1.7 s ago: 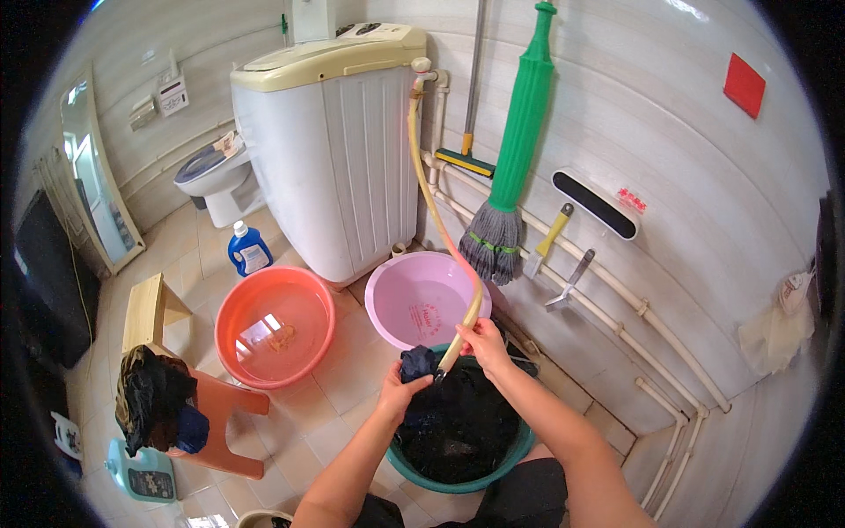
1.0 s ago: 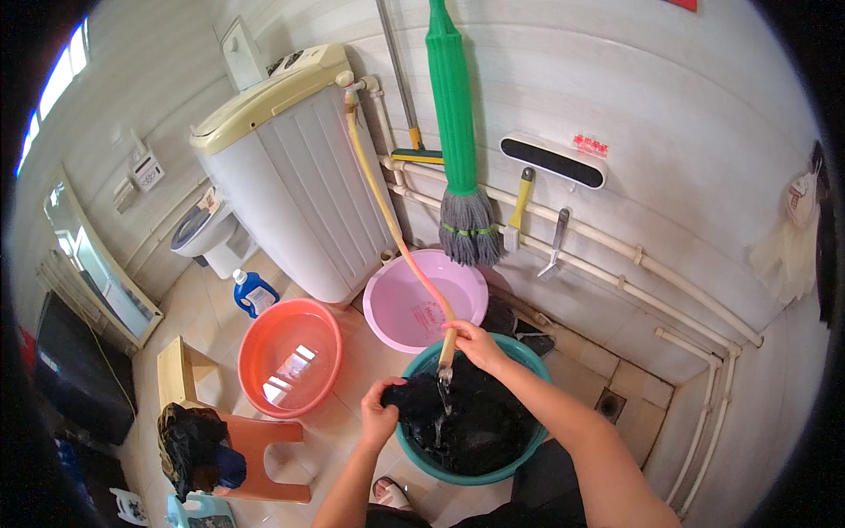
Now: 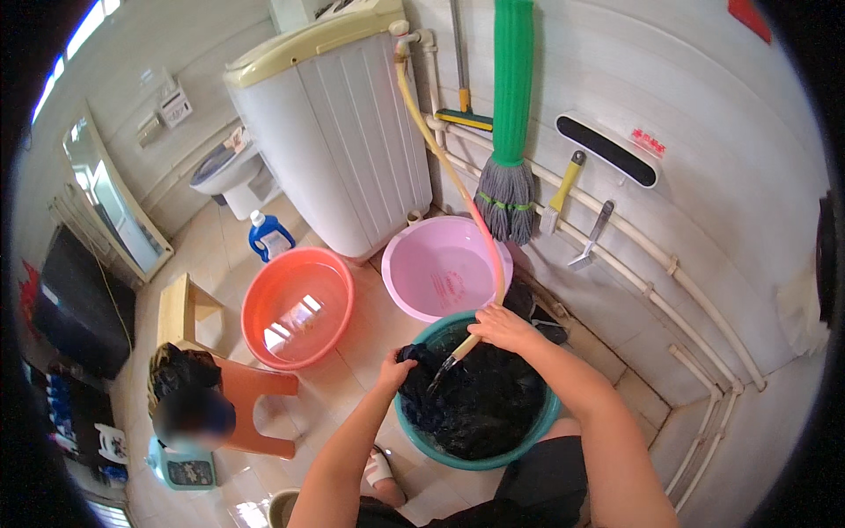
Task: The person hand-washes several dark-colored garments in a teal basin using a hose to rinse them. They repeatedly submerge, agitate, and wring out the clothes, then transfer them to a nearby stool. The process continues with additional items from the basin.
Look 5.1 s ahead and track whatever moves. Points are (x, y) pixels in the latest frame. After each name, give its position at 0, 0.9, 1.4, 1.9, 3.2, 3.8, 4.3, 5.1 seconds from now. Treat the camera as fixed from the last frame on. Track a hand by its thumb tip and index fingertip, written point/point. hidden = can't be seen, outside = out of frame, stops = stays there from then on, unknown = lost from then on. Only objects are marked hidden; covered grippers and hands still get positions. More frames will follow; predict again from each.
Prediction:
yellow-pink rubber hose: (469, 202) (474, 201) (478, 184) (487, 187) (455, 202) (463, 175) (453, 189) (479, 191)
navy blue garment: (421, 374) (412, 362) (416, 363) (418, 326) (385, 292) (463, 352) (459, 343) (436, 331)
left hand: (412, 361)/(406, 350) (395, 348)/(402, 349) (417, 311)/(420, 323) (402, 260)/(416, 251) (329, 187)/(359, 183) (476, 355)/(480, 310) (427, 312)/(422, 317) (414, 262)/(423, 264)
right hand: (482, 336)/(480, 331) (479, 349)/(476, 337) (484, 313)/(475, 292) (504, 312)/(505, 297) (474, 336)/(469, 324) (520, 294)/(501, 277) (497, 308)/(487, 290) (486, 291)/(483, 277)

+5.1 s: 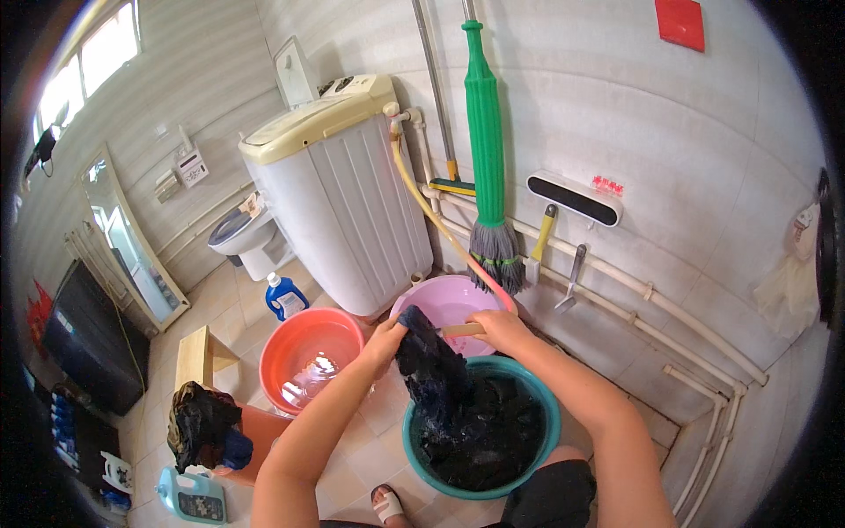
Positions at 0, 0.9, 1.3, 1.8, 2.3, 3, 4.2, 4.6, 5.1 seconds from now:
yellow-pink rubber hose: (462, 251) (473, 254) (470, 254) (467, 257) (469, 261) (449, 244) (467, 262) (454, 258) (447, 269)
navy blue garment: (432, 370) (392, 296) (391, 310) (390, 311) (383, 303) (429, 372) (393, 310) stops
left hand: (409, 313)/(418, 315) (306, 196)/(348, 209) (320, 213)/(358, 240) (325, 216)/(360, 230) (314, 215)/(353, 222) (395, 316)/(415, 315) (325, 234)/(369, 243) (324, 228)/(371, 245) (329, 233)/(377, 250)
right hand: (474, 335)/(471, 324) (502, 354)/(497, 348) (491, 351)/(486, 344) (482, 356)/(475, 347) (488, 375)/(483, 367) (476, 315)/(470, 298) (488, 363)/(488, 355) (481, 351)/(478, 342) (499, 399)/(497, 394)

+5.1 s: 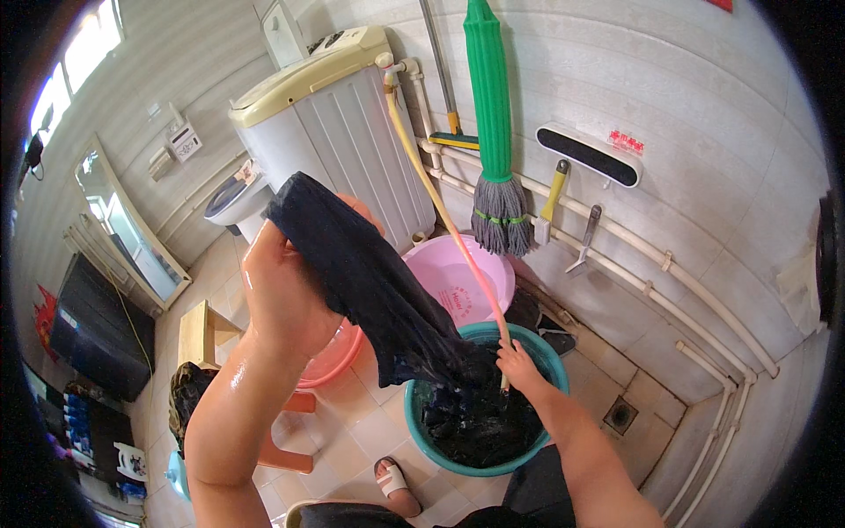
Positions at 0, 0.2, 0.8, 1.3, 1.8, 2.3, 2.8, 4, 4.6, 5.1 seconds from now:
yellow-pink rubber hose: (452, 227) (451, 231) (445, 221) (445, 221) (445, 221) (445, 221) (457, 227) (416, 233) (433, 220) (439, 236)
navy blue garment: (372, 290) (376, 287) (369, 288) (395, 367) (442, 357) (451, 349) (430, 365) (473, 377) (477, 382) (447, 366)
left hand: (291, 192)/(354, 210) (295, 196)/(360, 213) (269, 197)/(346, 210) (283, 320)/(315, 318) (416, 433)/(411, 378) (412, 340)/(419, 334) (408, 345)/(420, 338) (461, 353)/(467, 352) (464, 357)/(473, 352) (431, 349)/(441, 341)
right hand: (507, 368)/(505, 363) (492, 380)/(493, 376) (462, 417)/(473, 375) (475, 356)/(472, 344) (447, 332)/(447, 314) (491, 357)/(489, 342) (487, 366)/(498, 366) (463, 323)/(469, 326) (481, 315)/(483, 322) (500, 355)/(502, 355)

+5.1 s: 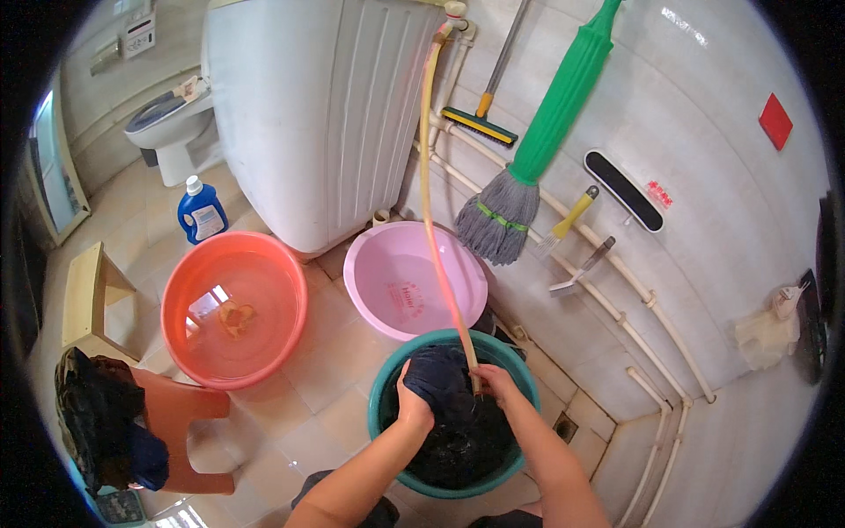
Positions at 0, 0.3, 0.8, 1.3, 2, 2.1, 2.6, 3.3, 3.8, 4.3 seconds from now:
navy blue garment: (440, 381) (443, 382) (460, 385) (451, 371) (460, 339) (477, 330) (434, 370) (446, 368) (419, 373) (389, 368)
left hand: (420, 360)/(432, 350) (428, 361)/(432, 351) (447, 369)/(446, 356) (443, 363)/(437, 349) (425, 366)/(418, 349) (433, 382)/(427, 362) (425, 340)/(441, 347) (468, 413)/(491, 393) (428, 420)/(430, 411) (378, 410)/(393, 400)
right hand: (473, 368)/(471, 367) (467, 383)/(464, 378) (471, 370)/(456, 356) (474, 385)/(441, 374) (510, 313)/(488, 304) (522, 303)/(504, 295) (437, 398)/(444, 371) (442, 347)/(437, 357) (390, 364)/(402, 363) (373, 345)/(372, 355)

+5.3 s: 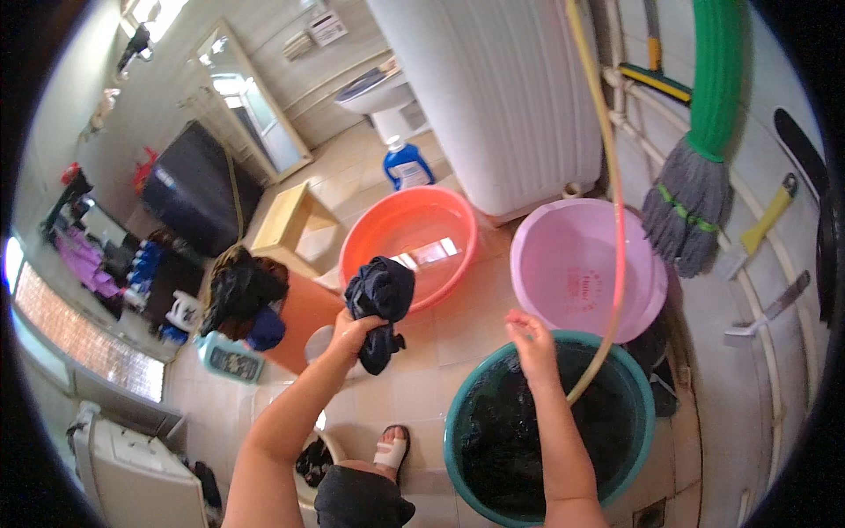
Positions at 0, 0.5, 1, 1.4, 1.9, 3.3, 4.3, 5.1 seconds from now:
yellow-pink rubber hose: (617, 191) (617, 191) (617, 191) (617, 191) (617, 191) (592, 196) stops
navy blue garment: (379, 306) (299, 390) (314, 457) (314, 457) (314, 457) hidden hidden hidden
black garment: (522, 442) (522, 442) (522, 442) (522, 442) (544, 450) (532, 444) (539, 444) (544, 443)
left hand: (383, 322)/(380, 307) (303, 410)/(293, 396) (321, 450)/(321, 433) (507, 423)/(522, 400) (519, 439)/(539, 403) (523, 401)/(523, 378) (541, 389)/(546, 392) (532, 377)/(551, 388)
right hand: (508, 325)/(507, 318) (501, 326)/(498, 321) (545, 347)/(548, 337) (601, 406)/(606, 396) (559, 455)/(583, 424) (566, 375)/(601, 356) (513, 396)/(519, 407) (507, 415)/(536, 403)

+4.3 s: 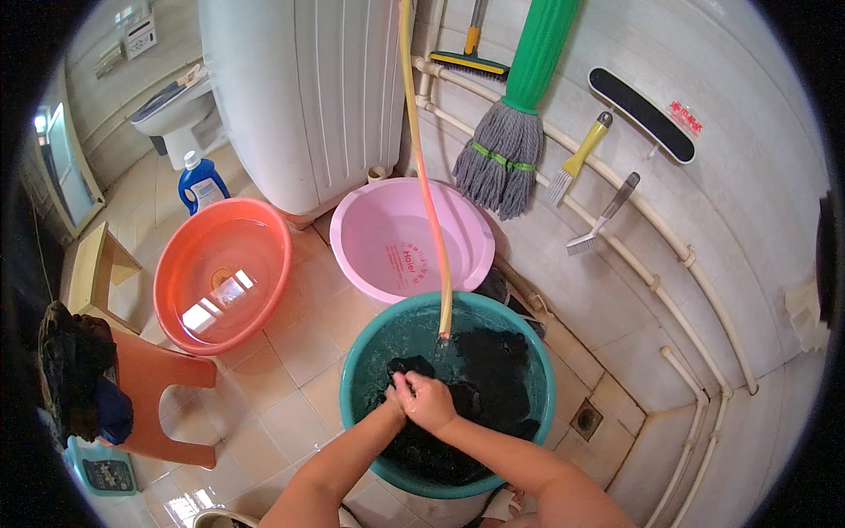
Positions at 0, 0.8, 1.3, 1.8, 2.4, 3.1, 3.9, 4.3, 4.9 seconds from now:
left hand: (413, 367)/(418, 370) (403, 356)/(424, 361) (421, 366)/(418, 369) (396, 356)/(423, 363) (407, 361)/(398, 357) (401, 371)/(406, 376) (413, 386)/(383, 353) (407, 363)/(415, 374) (401, 384)/(403, 378)
right hand: (401, 376)/(411, 385) (404, 399)/(424, 375) (440, 366)/(449, 360) (405, 394)/(420, 373) (446, 366)/(455, 358) (410, 364)/(417, 369) (444, 391)/(461, 360) (426, 392)/(435, 367) (420, 372)/(426, 374)

